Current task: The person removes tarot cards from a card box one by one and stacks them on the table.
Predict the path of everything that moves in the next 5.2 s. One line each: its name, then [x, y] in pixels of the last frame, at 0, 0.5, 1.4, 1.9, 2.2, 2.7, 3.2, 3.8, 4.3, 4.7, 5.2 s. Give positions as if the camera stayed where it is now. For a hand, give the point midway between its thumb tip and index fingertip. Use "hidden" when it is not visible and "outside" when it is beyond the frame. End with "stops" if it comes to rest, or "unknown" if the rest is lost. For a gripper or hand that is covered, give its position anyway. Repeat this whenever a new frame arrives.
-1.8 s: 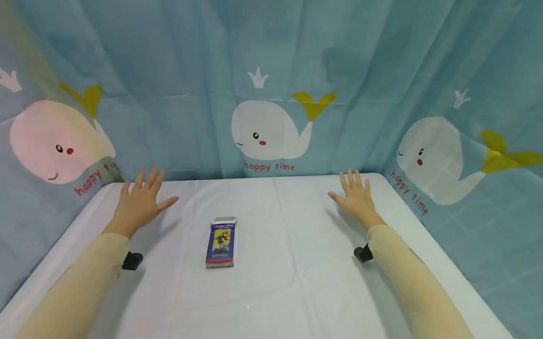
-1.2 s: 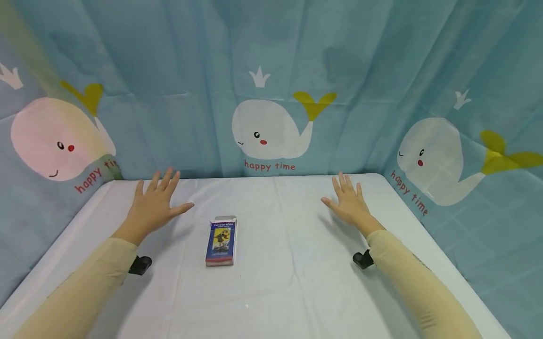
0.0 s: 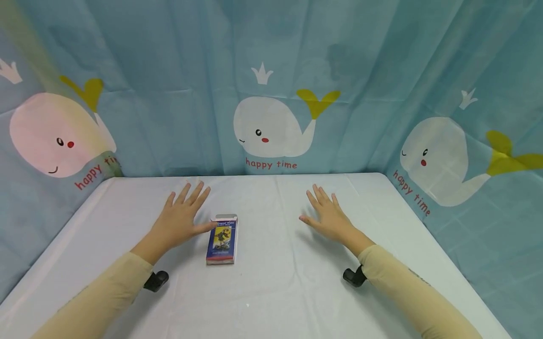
blue tarot card box: [221, 240] [221, 240] [221, 240] [221, 240] [221, 240] [221, 240] [221, 240] [227, 237] [227, 236] [229, 234] [236, 228]
left hand: [205, 208] [211, 217] [214, 232] [215, 234] [215, 234] [217, 234] [219, 235] [220, 235] [220, 236] [223, 232] [232, 229]
right hand: [299, 205] [292, 214] [283, 225] [281, 227] [279, 228] [276, 229] unknown

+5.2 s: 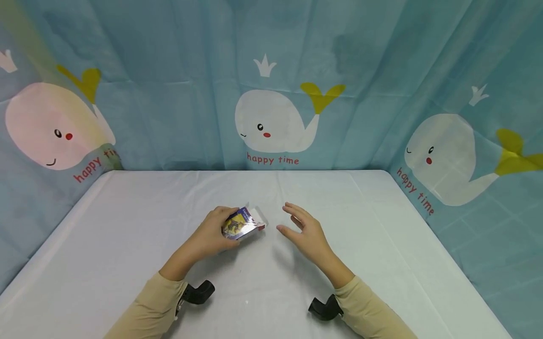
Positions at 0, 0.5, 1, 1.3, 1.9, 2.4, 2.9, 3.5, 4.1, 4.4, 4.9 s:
blue tarot card box: [237, 225] [242, 225] [245, 225] [246, 225] [245, 225] [248, 227] [248, 226] [241, 222] [237, 219] [233, 215] [230, 214]
tarot card with wands and yellow ground: hidden hidden hidden hidden hidden hidden hidden [265, 220] [262, 216] [261, 211] [263, 207]
left hand: [232, 226] [237, 226] [242, 226] [242, 226] [242, 226] [245, 227] [245, 226] [239, 223] [234, 219] [229, 216] [227, 215]
right hand: [275, 218] [273, 216] [268, 217] [266, 218] [263, 223] [263, 226] [265, 226] [268, 223] [266, 226] [270, 220] [279, 211]

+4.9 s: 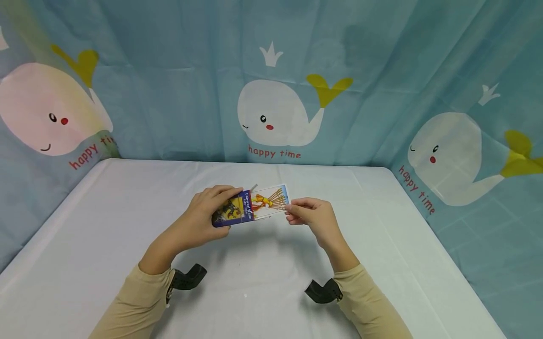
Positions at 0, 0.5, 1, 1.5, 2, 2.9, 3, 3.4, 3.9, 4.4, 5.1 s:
tarot card with wands and yellow ground: [266, 202] [271, 199] [276, 195] [286, 188] [297, 186] [299, 200] [300, 201] [301, 207] [303, 209] [302, 212] [301, 215]
right hand: [282, 207] [289, 203] [295, 198] [307, 192] [317, 186] [311, 185] [310, 185] [307, 188] [307, 190] [304, 194] [300, 199]

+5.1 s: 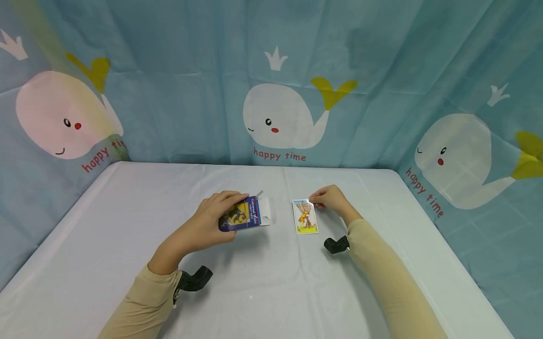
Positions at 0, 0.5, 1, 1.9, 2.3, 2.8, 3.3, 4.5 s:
tarot card with wands and yellow ground: [305, 217] [305, 218] [305, 217] [303, 218] [302, 205] stops
right hand: [306, 201] [305, 202] [304, 203] [304, 203] [305, 199] [302, 198] [291, 203] [271, 212]

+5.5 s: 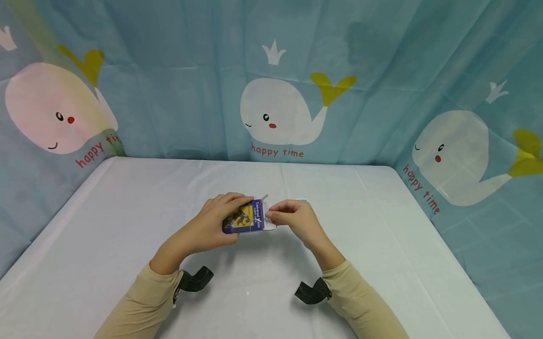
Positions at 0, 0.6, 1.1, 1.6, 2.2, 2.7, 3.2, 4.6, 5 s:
blue tarot card box: [243, 217] [244, 217] [245, 218] [242, 216] [239, 214] [237, 212] [233, 209] [228, 207] [229, 207]
tarot card with blue sky and white horse: hidden hidden hidden [265, 216] [264, 212] [263, 211] [262, 207] [268, 200] [273, 196]
left hand: [239, 216] [241, 218] [242, 219] [239, 217] [235, 214] [233, 212] [229, 210] [224, 207] [224, 207]
right hand: [262, 214] [260, 217] [261, 219] [263, 216] [266, 214] [266, 220] [274, 214] [285, 206] [291, 198]

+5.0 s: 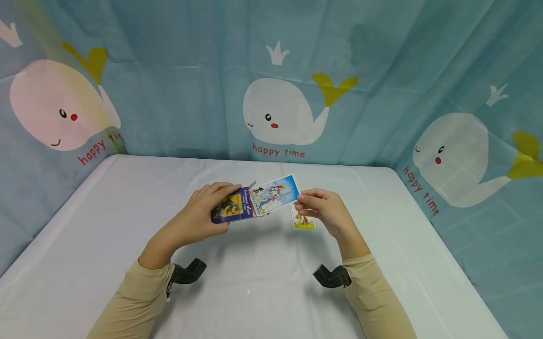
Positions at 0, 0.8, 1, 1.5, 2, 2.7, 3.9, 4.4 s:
tarot card with blue sky and white horse: [275, 195] [300, 196] [306, 196] [306, 199] [306, 203] [305, 201] [304, 212] [303, 213]
right hand: [293, 198] [318, 190] [321, 187] [319, 186] [315, 188] [316, 188] [306, 196] [303, 197]

